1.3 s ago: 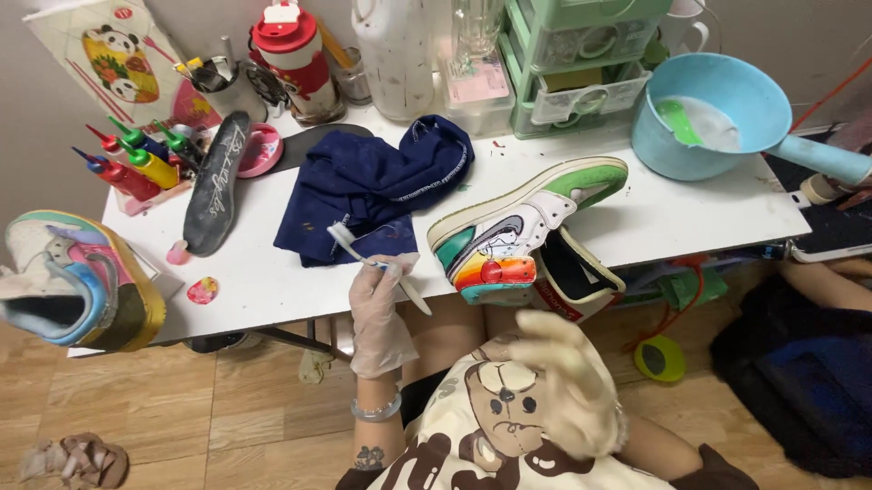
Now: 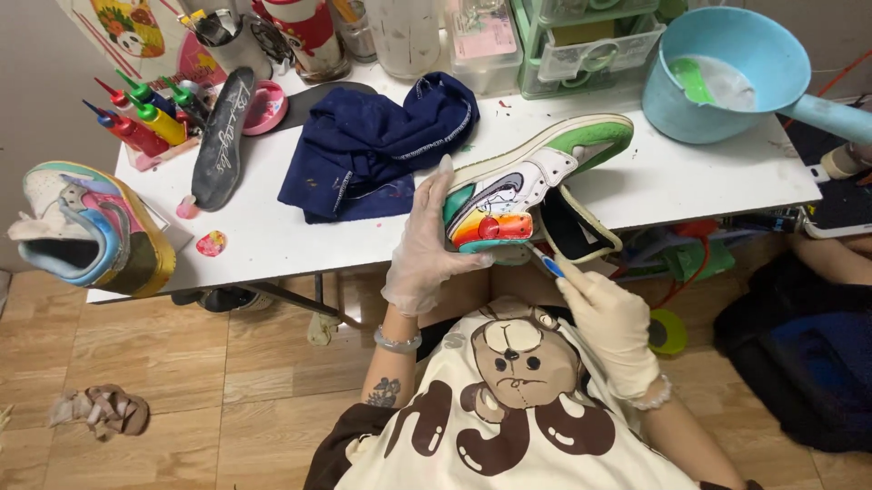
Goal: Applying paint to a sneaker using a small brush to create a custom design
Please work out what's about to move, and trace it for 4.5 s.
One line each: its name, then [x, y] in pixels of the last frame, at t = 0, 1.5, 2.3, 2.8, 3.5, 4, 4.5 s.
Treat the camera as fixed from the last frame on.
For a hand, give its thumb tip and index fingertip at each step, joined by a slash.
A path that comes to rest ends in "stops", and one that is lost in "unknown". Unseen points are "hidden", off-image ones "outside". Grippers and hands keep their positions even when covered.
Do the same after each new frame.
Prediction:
white and green painted sneaker: [525, 191] [520, 193] [522, 197] [522, 195] [540, 184] [546, 178] [538, 184]
white and blue toothbrush: [555, 268] [528, 262] [549, 265] [553, 261] [520, 255] [510, 261] [728, 172]
right hand: [562, 283]/[557, 265] [531, 283]/[529, 276] [557, 297]/[571, 294] [564, 296]/[559, 279] [531, 283]/[512, 255] [520, 296]/[521, 281] [763, 205]/[750, 170]

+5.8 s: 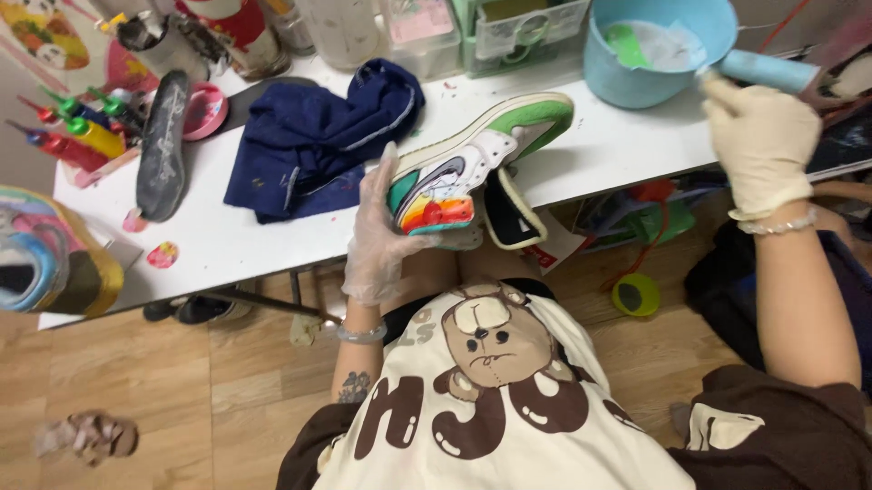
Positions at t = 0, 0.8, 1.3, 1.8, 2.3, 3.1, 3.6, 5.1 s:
white and blue toothbrush: [706, 75] [479, 252] [486, 260] [485, 261] [484, 264] [465, 239] [474, 237] [453, 248]
right hand: [707, 105]/[706, 84] [488, 283]/[481, 268] [504, 296]/[486, 269] [502, 298]/[486, 269] [505, 302]/[485, 275] [479, 268]/[465, 248] [480, 258]/[481, 250] [471, 280]/[457, 258]

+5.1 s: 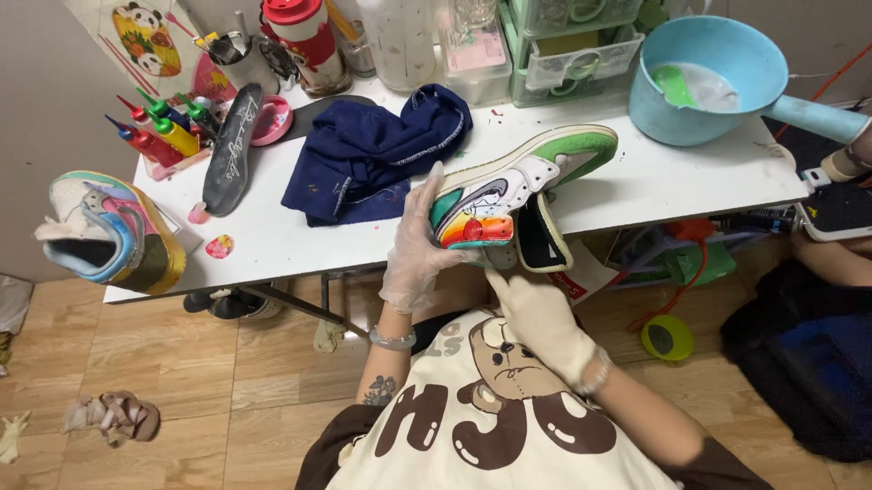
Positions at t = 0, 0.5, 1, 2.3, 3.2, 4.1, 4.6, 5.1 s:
white and blue toothbrush: [488, 267] [491, 265] [491, 266] [512, 286] [506, 279] [511, 270] [504, 271] [516, 264]
right hand: [503, 300]/[490, 277] [505, 294]/[491, 272] [502, 294]/[493, 277] [528, 334]/[526, 320] [520, 321]/[515, 308] [513, 280]/[512, 277] [515, 281]/[503, 273] [524, 280]/[513, 272]

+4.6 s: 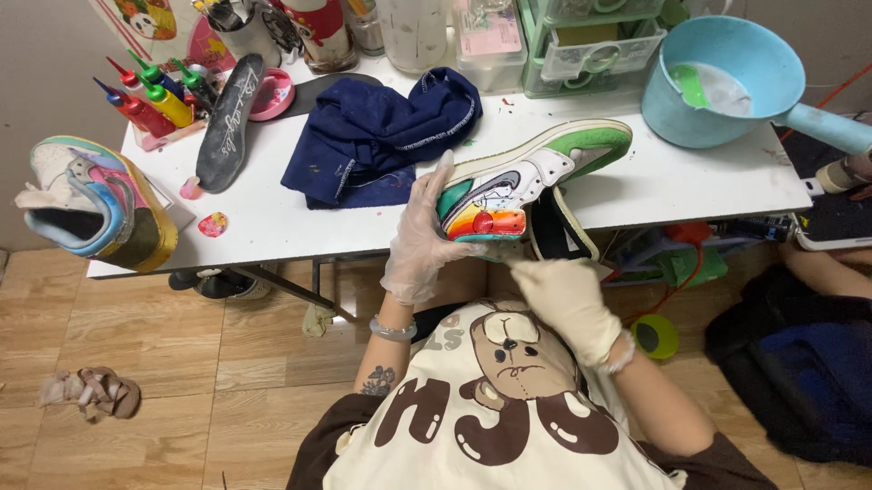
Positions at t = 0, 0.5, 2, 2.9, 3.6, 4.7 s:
right hand: [521, 273]/[508, 265] [529, 272]/[518, 264] [525, 299]/[516, 278] [532, 320]/[518, 297] [536, 321]/[519, 295] [507, 279]/[500, 272]

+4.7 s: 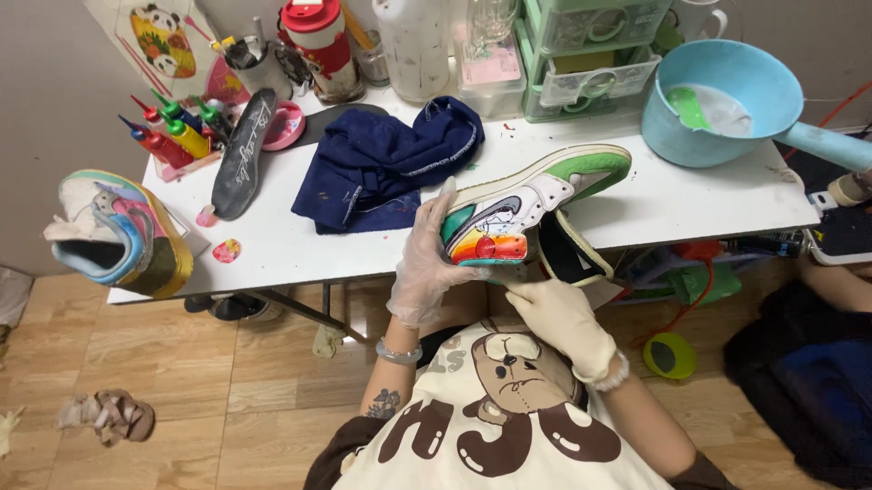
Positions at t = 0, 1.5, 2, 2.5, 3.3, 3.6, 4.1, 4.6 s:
right hand: [511, 296]/[505, 290] [514, 304]/[507, 294] [530, 334]/[517, 312] [533, 335]/[517, 302] [516, 306]/[508, 288] [514, 305]/[507, 289] [513, 307]/[506, 290] [521, 318]/[508, 298]

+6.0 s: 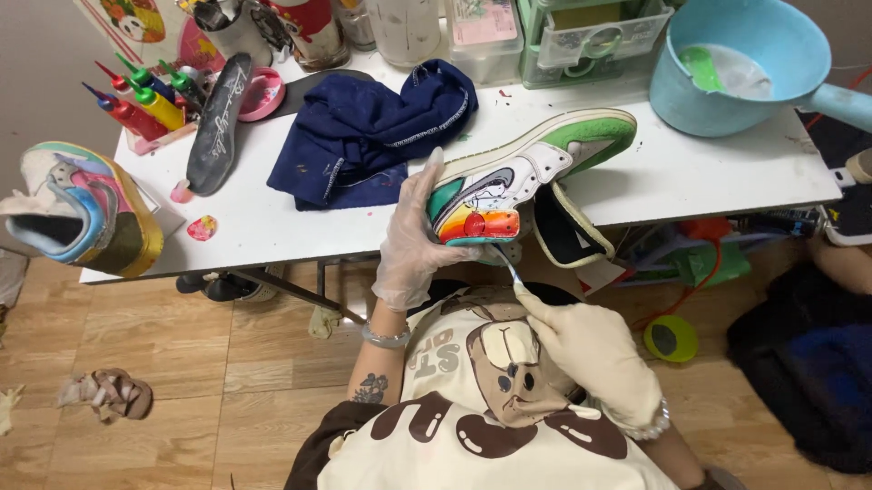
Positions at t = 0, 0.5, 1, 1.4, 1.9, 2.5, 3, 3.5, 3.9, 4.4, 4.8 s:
white and green painted sneaker: [525, 182] [523, 181] [531, 173] [544, 174] [551, 172] [549, 168] [538, 171] [525, 178] [531, 177] [542, 173] [547, 173]
white and blue toothbrush: [515, 276] [507, 273] [509, 273] [486, 259] [481, 257] [484, 258] [489, 256] [490, 265] stops
left hand: [492, 263]/[441, 158] [490, 266]/[438, 159] [498, 261]/[451, 156] [500, 250]/[459, 155] [506, 250]/[467, 150] [501, 247]/[465, 147] [491, 251]/[453, 153] [488, 259]/[437, 154] [489, 259]/[443, 155] [492, 251]/[453, 151] [500, 254]/[462, 152]
right hand: [533, 318]/[517, 298] [525, 318]/[507, 294] [526, 324]/[507, 287] [512, 307]/[484, 264] [504, 294]/[478, 254] [503, 306]/[482, 260] [505, 291]/[484, 262] [496, 287]/[488, 281] [509, 301]/[487, 267] [504, 317]/[487, 272] [508, 312]/[490, 276]

